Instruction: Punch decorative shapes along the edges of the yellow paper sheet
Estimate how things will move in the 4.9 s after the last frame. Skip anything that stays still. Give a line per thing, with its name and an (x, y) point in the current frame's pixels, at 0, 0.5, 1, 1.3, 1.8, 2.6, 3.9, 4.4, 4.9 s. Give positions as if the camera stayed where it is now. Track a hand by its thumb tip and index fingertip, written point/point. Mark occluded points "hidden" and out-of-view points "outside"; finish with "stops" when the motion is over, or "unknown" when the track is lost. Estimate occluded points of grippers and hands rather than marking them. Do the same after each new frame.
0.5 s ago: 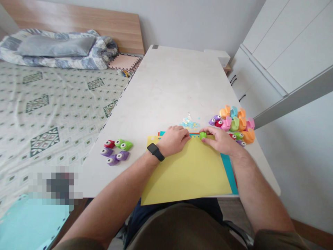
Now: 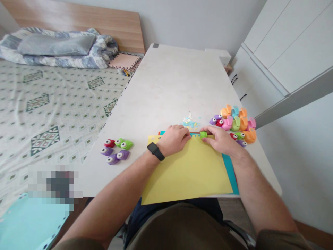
small green craft punch: (203, 135) (204, 135) (204, 134) (203, 135) (203, 136) (203, 135) (207, 126) (207, 126) (210, 124)
left hand: (190, 136)/(188, 138) (200, 143)/(195, 130) (209, 143)/(203, 134) (208, 143)/(202, 136) (207, 143)/(202, 137) (205, 146)/(202, 131) (199, 139)/(203, 133) (198, 139)/(198, 128) (196, 137)/(195, 136)
right hand: (203, 139)/(199, 132) (203, 139)/(199, 132) (204, 139)/(198, 131) (203, 139)/(198, 132) (203, 139)/(198, 133) (203, 140)/(198, 132) (211, 123)/(205, 124) (211, 124)/(205, 125) (208, 127)/(209, 121)

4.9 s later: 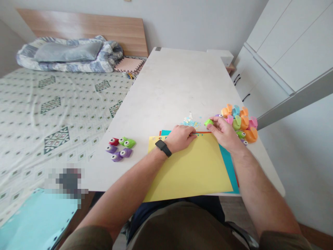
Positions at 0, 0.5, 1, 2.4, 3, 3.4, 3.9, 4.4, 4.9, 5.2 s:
small green craft punch: (209, 123) (217, 120) (214, 126) hidden hidden (216, 125) stops
small green craft punch: (130, 143) (130, 143) (130, 143) (129, 144) (140, 141) (192, 133) (201, 131) (205, 128) (204, 131) (204, 132)
left hand: (196, 136)/(195, 135) (196, 137)/(195, 137) (195, 136)/(195, 136) (131, 145)/(130, 139) (141, 141)/(140, 135) (193, 137)/(193, 128) (201, 136)/(205, 126) (194, 139)/(193, 135) (194, 137)/(193, 138) (194, 136)/(193, 137)
right hand: (207, 125)/(208, 120) (216, 123)/(218, 116) (218, 126)/(213, 124) (206, 137)/(204, 138) (205, 137)/(202, 137) (204, 134)/(200, 132) (198, 134)/(197, 130) (204, 131)/(203, 124) (204, 135)/(200, 126) (204, 136)/(200, 127)

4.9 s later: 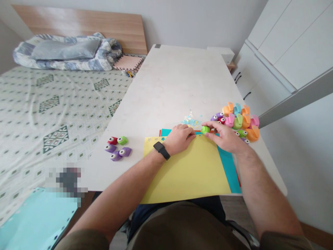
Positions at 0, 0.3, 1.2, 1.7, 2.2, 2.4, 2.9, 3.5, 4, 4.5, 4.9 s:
left hand: (194, 136)/(193, 137) (195, 135)/(193, 136) (195, 135)/(193, 137) (195, 135)/(193, 137) (195, 135)/(194, 137) (195, 136)/(193, 137) (195, 136)/(193, 137) (195, 136)/(193, 137) (195, 136)/(193, 137) (208, 145)/(201, 133) (210, 144)/(204, 134)
right hand: (205, 134)/(201, 125) (205, 134)/(200, 126) (205, 137)/(199, 129) (204, 139)/(198, 130) (202, 139)/(199, 132) stops

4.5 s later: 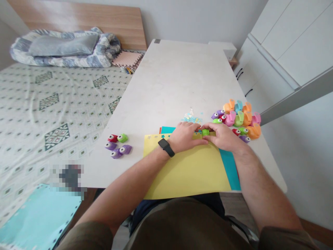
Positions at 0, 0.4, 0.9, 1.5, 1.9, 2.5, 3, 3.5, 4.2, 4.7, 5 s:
small green craft punch: (206, 133) (206, 133) (206, 133) (206, 132) (211, 125) (210, 121) (207, 123) (211, 119) (216, 116) (213, 122) (211, 123)
left hand: (209, 143)/(202, 131) (210, 142)/(205, 132) (211, 142)/(204, 133) (210, 142)/(205, 133) (203, 137)/(200, 129) (200, 136)/(202, 129) (202, 138)/(203, 127) (200, 136)/(199, 132) stops
right hand: (203, 137)/(199, 130) (204, 137)/(199, 131) (203, 138)/(199, 131) (204, 137)/(198, 130) (207, 129)/(206, 122) (214, 117)/(207, 119) (210, 119)/(204, 121) (214, 117)/(210, 116) (217, 117)/(219, 112) (210, 122)/(211, 120) (216, 119)/(213, 116)

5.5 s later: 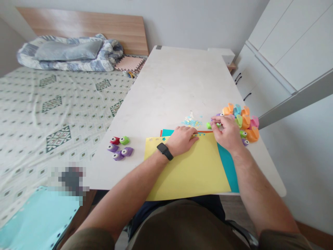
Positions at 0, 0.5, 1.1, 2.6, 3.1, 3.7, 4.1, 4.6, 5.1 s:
small green craft punch: (124, 140) (124, 140) (124, 141) (206, 127) (206, 126) (205, 130) stops
left hand: (198, 138)/(197, 135) (194, 137)/(194, 129) (126, 141)/(125, 136) (202, 139)/(200, 125) (194, 138)/(194, 137) stops
right hand: (212, 124)/(210, 120) (207, 134)/(203, 133) (206, 135)/(201, 132) (205, 131)/(204, 124) (206, 130)/(205, 122) (205, 135)/(201, 125) stops

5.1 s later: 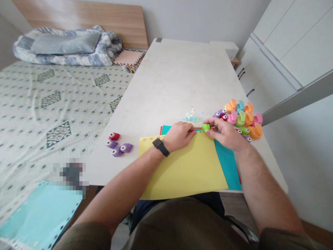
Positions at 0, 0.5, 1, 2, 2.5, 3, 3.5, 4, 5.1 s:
left hand: (195, 132)/(194, 134) (195, 132)/(194, 134) (195, 132)/(194, 134) (197, 133)/(194, 134) (211, 140)/(205, 129) (211, 140)/(204, 133) (210, 139)/(205, 132) (210, 142)/(206, 127) (199, 134)/(205, 128)
right hand: (206, 132)/(203, 122) (204, 134)/(200, 125) (204, 135)/(200, 127) (204, 135)/(200, 129) (204, 134)/(199, 127) (203, 135)/(199, 128) (204, 135)/(200, 129) (204, 135)/(199, 127) (212, 118)/(205, 120)

